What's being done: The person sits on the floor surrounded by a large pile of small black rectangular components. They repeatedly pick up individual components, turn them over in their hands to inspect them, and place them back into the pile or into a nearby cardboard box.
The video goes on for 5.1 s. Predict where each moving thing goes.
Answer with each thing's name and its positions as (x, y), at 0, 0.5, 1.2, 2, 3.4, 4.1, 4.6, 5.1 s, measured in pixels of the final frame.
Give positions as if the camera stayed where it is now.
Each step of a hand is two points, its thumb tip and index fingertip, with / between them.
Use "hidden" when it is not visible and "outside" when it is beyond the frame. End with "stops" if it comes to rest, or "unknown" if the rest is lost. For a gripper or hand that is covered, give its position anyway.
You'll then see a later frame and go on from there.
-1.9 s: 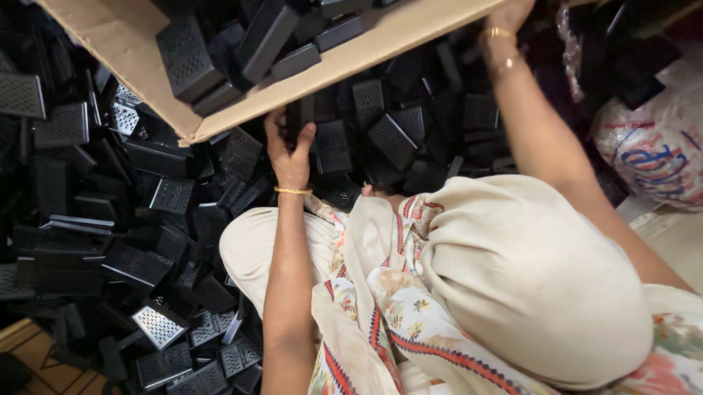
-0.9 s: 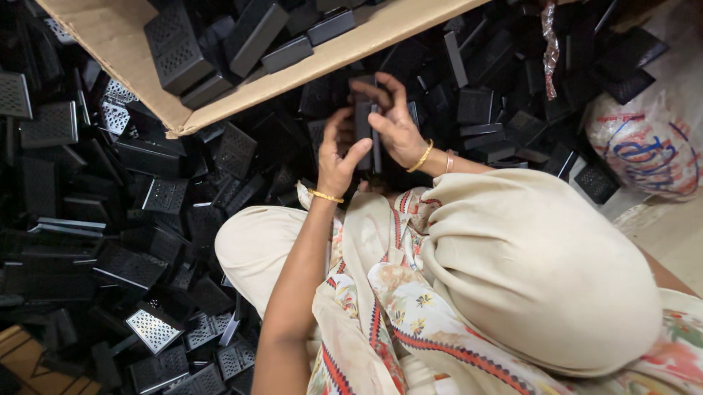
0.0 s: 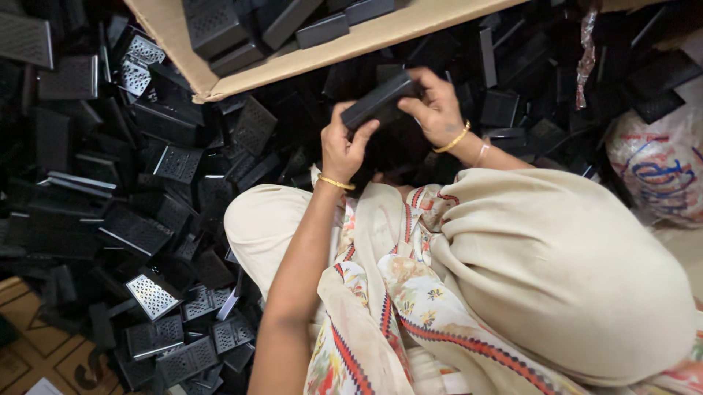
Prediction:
black rectangular plastic case: hidden hidden hidden hidden (345, 125) (325, 127) (311, 91) hidden
left hand: (373, 121)/(359, 104) (314, 99)/(303, 88) (110, 67)/(49, 23) (143, 113)/(125, 112) (354, 165)/(334, 134) (333, 155)/(315, 128) (309, 118)/(285, 100) (184, 121)/(173, 111)

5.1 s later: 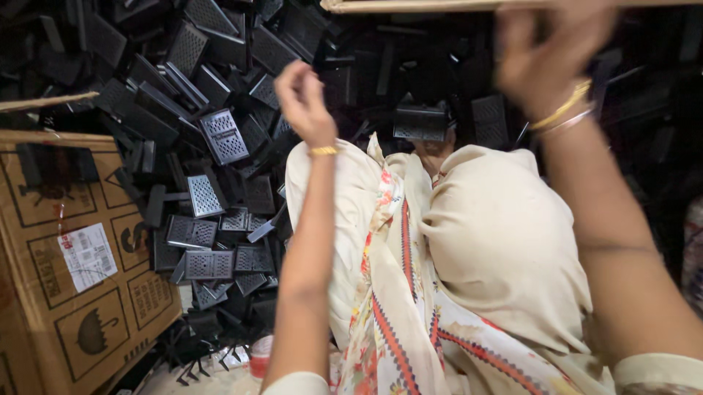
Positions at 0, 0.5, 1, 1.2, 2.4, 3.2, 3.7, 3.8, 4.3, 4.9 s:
black rectangular plastic case: hidden hidden hidden (386, 77) (398, 110) (405, 107) (401, 114) (403, 110) (375, 103) hidden
left hand: (309, 77)/(305, 66) (270, 24)/outside (265, 5)/outside (257, 16)/outside (390, 148)/(383, 114) (395, 153)/(388, 117) (390, 154)/(386, 119) (391, 150)/(388, 115) (361, 122)/(351, 103) (304, 96)/(295, 82)
right hand: (520, 16)/(520, 4) (386, 107)/(379, 85) (388, 101)/(402, 85) (396, 95)/(398, 77) (394, 119)/(398, 57) (401, 140)/(402, 58) (383, 145)/(389, 75) (387, 132)/(395, 73) (392, 106)/(394, 86) (382, 88)/(380, 63)

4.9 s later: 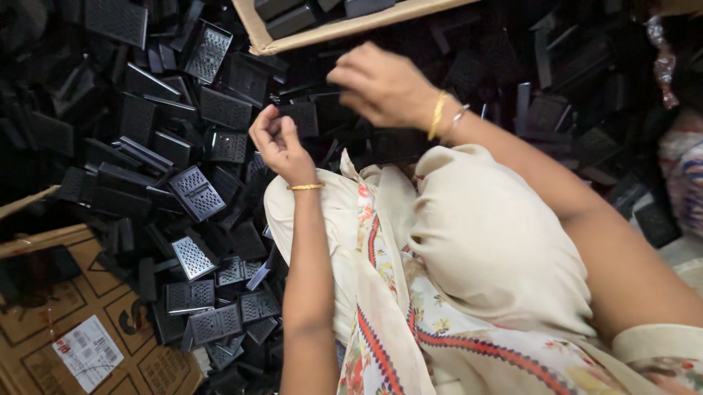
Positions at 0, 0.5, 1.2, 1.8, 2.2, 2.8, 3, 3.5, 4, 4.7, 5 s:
black perforated plastic shell: hidden (336, 74) (338, 92) (330, 70) (331, 64) (375, 88) (366, 96) hidden hidden hidden hidden
black perforated plastic cover: hidden hidden hidden hidden (184, 81) (176, 99) (208, 119) (322, 106) (293, 106) stops
left hand: (286, 119)/(273, 109) (200, 47)/(181, 31) (202, 73)/(180, 55) (214, 106)/(202, 98) (208, 102)/(198, 98) (181, 114)/(176, 106) (212, 112)/(200, 105) (299, 114)/(313, 101) (253, 122)/(293, 91) (286, 126)/(276, 93) (291, 123)/(282, 93)
right hand: (359, 93)/(351, 70) (358, 96)/(347, 80) (359, 90)/(345, 78) (356, 93)/(353, 61) (358, 87)/(358, 53) (377, 57)/(360, 41) (365, 63)/(351, 50) (356, 99)/(340, 57) (386, 117)/(380, 87) (368, 164)/(366, 137) (364, 139)/(362, 130)

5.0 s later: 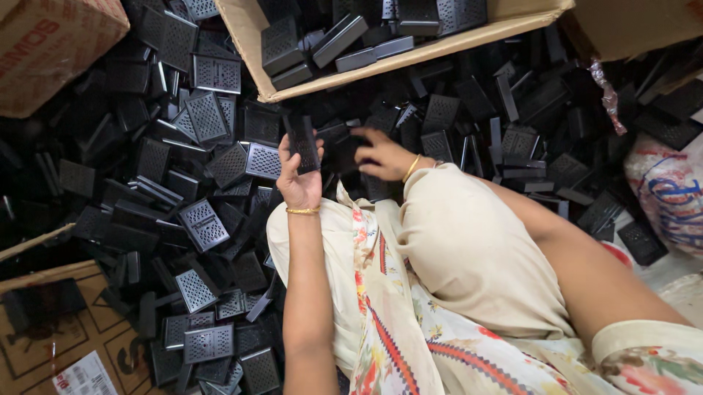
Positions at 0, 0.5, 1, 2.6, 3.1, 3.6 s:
black perforated plastic cover: (302, 143) (338, 143) (350, 152) hidden hidden hidden
black plastic shell: (342, 148) (358, 139) (366, 134) hidden hidden hidden
left hand: (297, 157)/(289, 133) (343, 162)/(332, 134) (357, 175)/(347, 148) (320, 142)/(294, 128) (331, 152)/(324, 142) (311, 169)/(308, 161)
right hand: (362, 172)/(360, 163) (362, 155)/(355, 121) (376, 154)/(360, 110) unknown

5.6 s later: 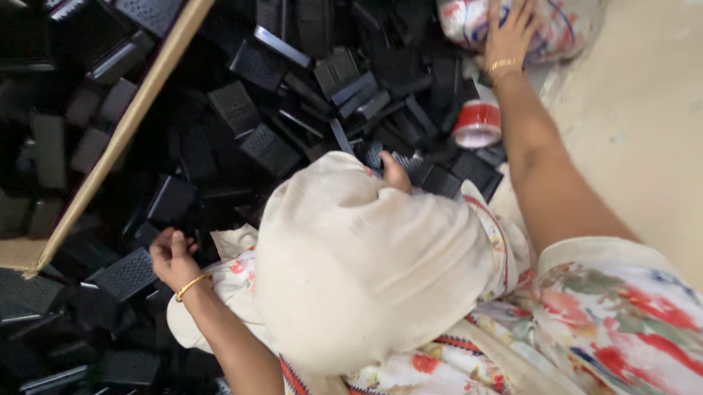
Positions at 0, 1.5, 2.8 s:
left hand: (178, 233)/(174, 233) (216, 202)/(203, 197) (217, 202)/(203, 197)
right hand: (472, 52)/outside outside/(572, 0) (568, 26)/(588, 22)

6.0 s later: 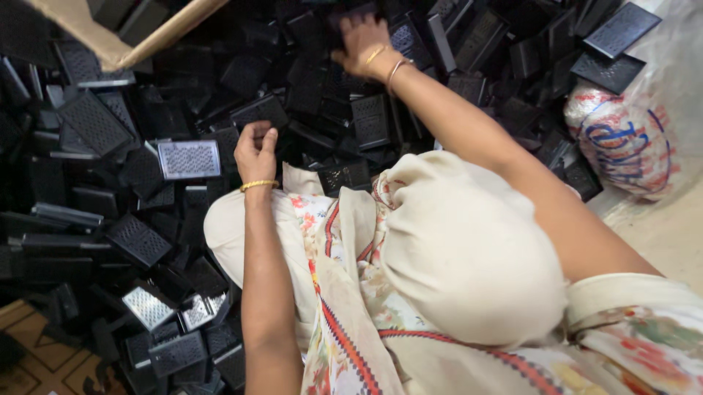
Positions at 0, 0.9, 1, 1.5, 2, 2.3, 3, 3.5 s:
right hand: (329, 51)/(339, 8) (333, 66)/(340, 32) (334, 68)/(340, 32) (335, 71)/(339, 37) (334, 71)/(338, 36) stops

